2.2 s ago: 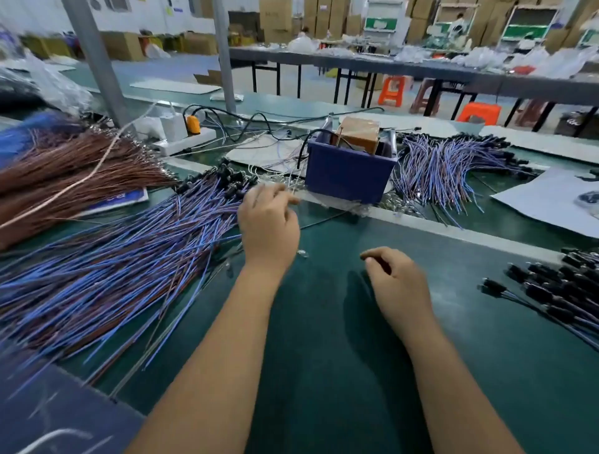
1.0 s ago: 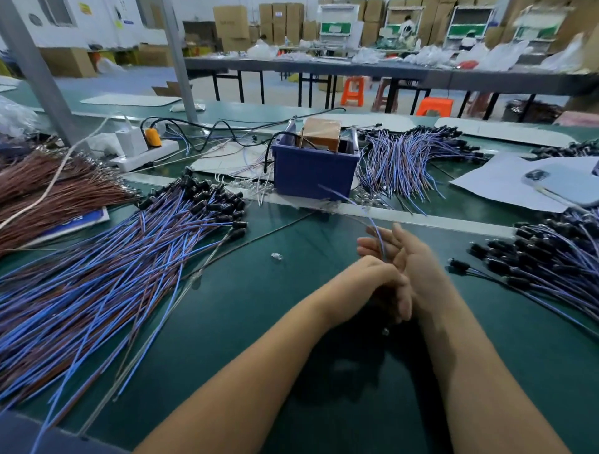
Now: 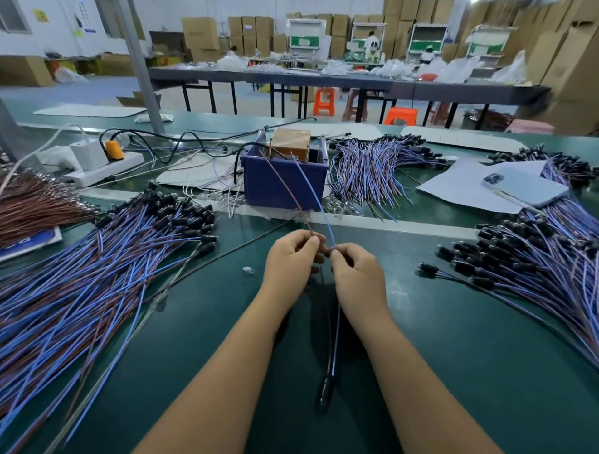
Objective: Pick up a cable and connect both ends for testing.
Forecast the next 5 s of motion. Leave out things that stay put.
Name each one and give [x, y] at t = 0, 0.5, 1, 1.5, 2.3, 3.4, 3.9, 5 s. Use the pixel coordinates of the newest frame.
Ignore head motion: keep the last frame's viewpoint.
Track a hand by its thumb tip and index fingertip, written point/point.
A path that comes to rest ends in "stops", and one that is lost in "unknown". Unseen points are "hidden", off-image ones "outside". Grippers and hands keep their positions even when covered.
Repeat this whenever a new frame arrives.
blue and brown cable with black bulb socket: [333, 257] [317, 263] [324, 255] [324, 254] [327, 255] [327, 255] [328, 256] [296, 230]
left hand: [312, 239]/[326, 241] [268, 223]/[275, 217] [262, 220]/[267, 214] [259, 219]/[264, 211] [265, 227]/[271, 219] [252, 226]/[257, 221] [253, 226]/[257, 222] [274, 222]/[272, 223]
right hand: [334, 250]/[323, 255] [324, 233]/[318, 227] [329, 231]/[323, 220] [328, 233]/[322, 222] [334, 236]/[326, 229] [333, 239]/[325, 233] [334, 241]/[325, 232] [309, 230]/[301, 221]

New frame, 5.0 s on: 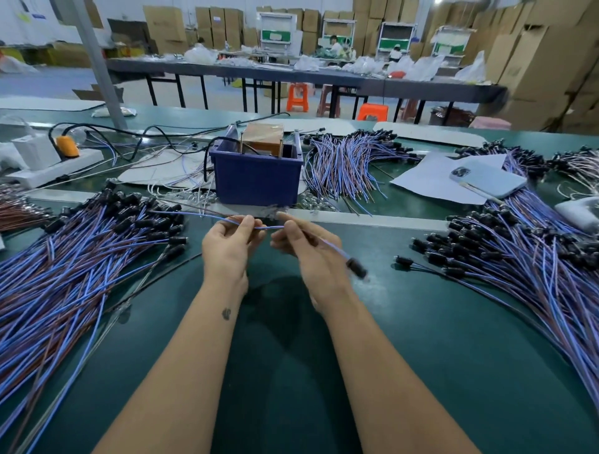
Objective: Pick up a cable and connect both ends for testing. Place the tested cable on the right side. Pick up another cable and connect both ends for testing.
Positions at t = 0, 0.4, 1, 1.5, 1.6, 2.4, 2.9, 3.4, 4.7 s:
blue and brown cable with black bulb socket: [271, 227] [347, 251] outside hidden hidden hidden hidden hidden hidden
blue and brown cable with black bulb socket: hidden hidden hidden hidden hidden hidden [102, 272] [206, 225] [265, 268]
left hand: [248, 219]/[246, 220] [330, 255]/[336, 252] [500, 330]/[511, 316] [463, 272]/[464, 258] [464, 268]/[466, 255] [229, 239]/[242, 229] [182, 250]/[194, 231] [271, 236]/[291, 235] [233, 230]/[231, 259]
right hand: [285, 227]/[276, 218] [388, 221]/[372, 232] [537, 244]/[540, 231] [484, 285]/[482, 263] [483, 282]/[488, 258] [276, 259]/[281, 247] [281, 256]/[281, 247] [303, 234]/[287, 234] [275, 264]/[278, 263]

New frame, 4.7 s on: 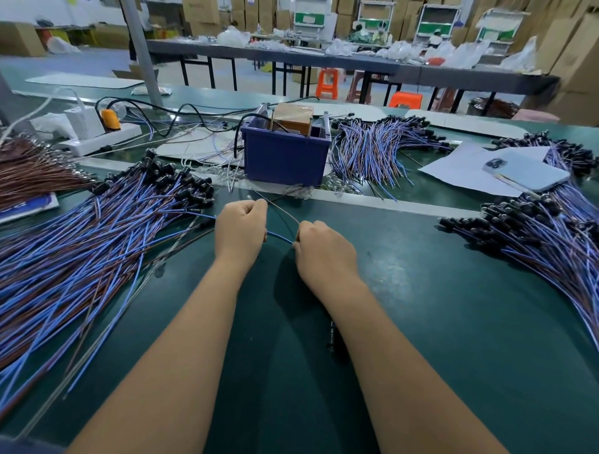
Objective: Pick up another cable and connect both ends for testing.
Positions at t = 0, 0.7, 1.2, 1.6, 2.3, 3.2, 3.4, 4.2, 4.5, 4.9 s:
blue and brown cable with black bulb socket: [288, 241] [323, 226] [285, 233] [276, 235] [270, 237] [268, 233] [269, 234] [274, 234] [296, 234] [292, 230]
left hand: [260, 202]/[257, 230] [306, 205]/[319, 210] [277, 204]/[285, 198] [269, 207]/[278, 217] [260, 213]/[267, 218] [259, 209]/[264, 200] [259, 210]/[264, 200] [265, 208]/[270, 197] [292, 206]/[297, 205] [286, 201]/[289, 205]
right hand: [298, 238]/[301, 237] [324, 209]/[322, 215] [335, 204]/[330, 186] [354, 214]/[351, 193] [351, 227]/[348, 245] [343, 208]/[333, 207] [344, 208]/[334, 205] [337, 208]/[329, 206] [311, 213]/[307, 206] [306, 234]/[289, 201]

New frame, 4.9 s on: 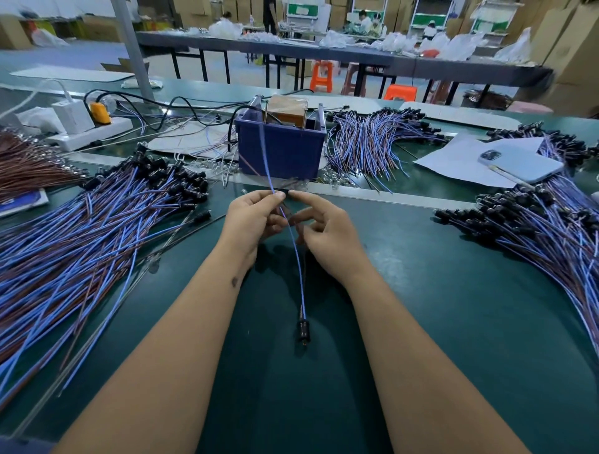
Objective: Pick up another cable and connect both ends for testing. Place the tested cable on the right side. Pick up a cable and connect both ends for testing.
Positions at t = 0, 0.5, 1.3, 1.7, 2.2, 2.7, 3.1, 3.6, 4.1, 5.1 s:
blue and brown cable with black bulb socket: [287, 223] [290, 199] [568, 275] hidden hidden hidden hidden hidden hidden hidden
blue and brown cable with black bulb socket: hidden hidden hidden hidden hidden [132, 225] [215, 183] [323, 204] [291, 205] [308, 229]
left hand: [281, 194]/[284, 198] [260, 187]/[258, 196] [522, 295]/[564, 284] [422, 265]/[444, 256] [212, 211]/[216, 190] [203, 215]/[210, 198] [293, 183]/[307, 194] [287, 197]/[298, 214] [292, 199]/[301, 193] [316, 217]/[326, 220]
right hand: [302, 227]/[284, 193] [330, 193]/[317, 194] [531, 206]/[528, 223] [459, 233]/[462, 207] [316, 232]/[298, 220] [309, 232]/[296, 226] [316, 201]/[297, 203] [329, 202]/[328, 191] [294, 220]/[286, 222] [313, 208]/[303, 213]

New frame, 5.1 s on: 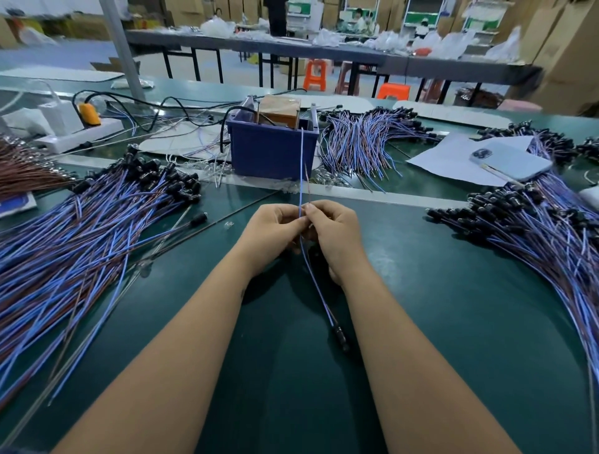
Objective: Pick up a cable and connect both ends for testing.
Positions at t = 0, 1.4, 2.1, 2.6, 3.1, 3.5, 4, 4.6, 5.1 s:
blue and brown cable with black bulb socket: [301, 229] [262, 226] [261, 228] [259, 226] [257, 224] [257, 224] [293, 230] [285, 196] [369, 248]
left hand: [309, 217]/[319, 220] [253, 190]/[263, 196] [254, 189]/[264, 194] [249, 188]/[260, 194] [245, 187]/[255, 190] [245, 187]/[256, 190] [287, 193]/[297, 206] [263, 188]/[258, 192] [375, 253]/[373, 251]
right hand: [306, 208]/[296, 214] [304, 203]/[295, 200] [307, 201]/[298, 199] [307, 202]/[298, 200] [314, 202]/[305, 204] [314, 201]/[306, 204] [291, 207]/[288, 202] [305, 194]/[295, 188] [402, 205]/[388, 224]

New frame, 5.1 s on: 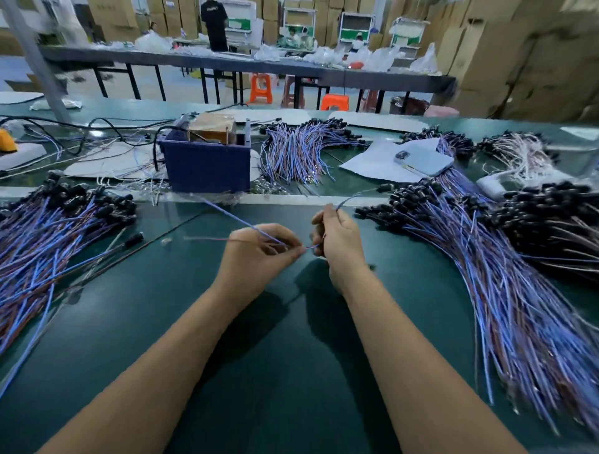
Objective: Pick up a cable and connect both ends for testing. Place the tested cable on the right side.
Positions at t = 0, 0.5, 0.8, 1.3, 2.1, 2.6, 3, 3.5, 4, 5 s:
blue and brown cable with black bulb socket: [299, 247] [501, 252] hidden hidden hidden hidden hidden hidden hidden hidden
blue and brown cable with black bulb socket: hidden hidden hidden [30, 282] [266, 209] [224, 222] [239, 232] [246, 236] [211, 233] [205, 230]
left hand: [303, 250]/[300, 249] [417, 294]/[425, 291] [336, 248]/[350, 247] [133, 239]/[133, 230] [254, 220]/[263, 251] [223, 208]/[231, 209] [243, 227]/[249, 219] [247, 229]/[252, 221] [200, 219]/[201, 212] [196, 220]/[195, 215]
right hand: [327, 206]/[315, 224] [467, 207]/[472, 224] [364, 217]/[363, 204] [207, 242]/[206, 234] [272, 202]/[261, 208] [219, 234]/[220, 229] [248, 201]/[241, 205] [243, 213]/[241, 205] [257, 207]/[255, 195] [250, 208]/[248, 196]

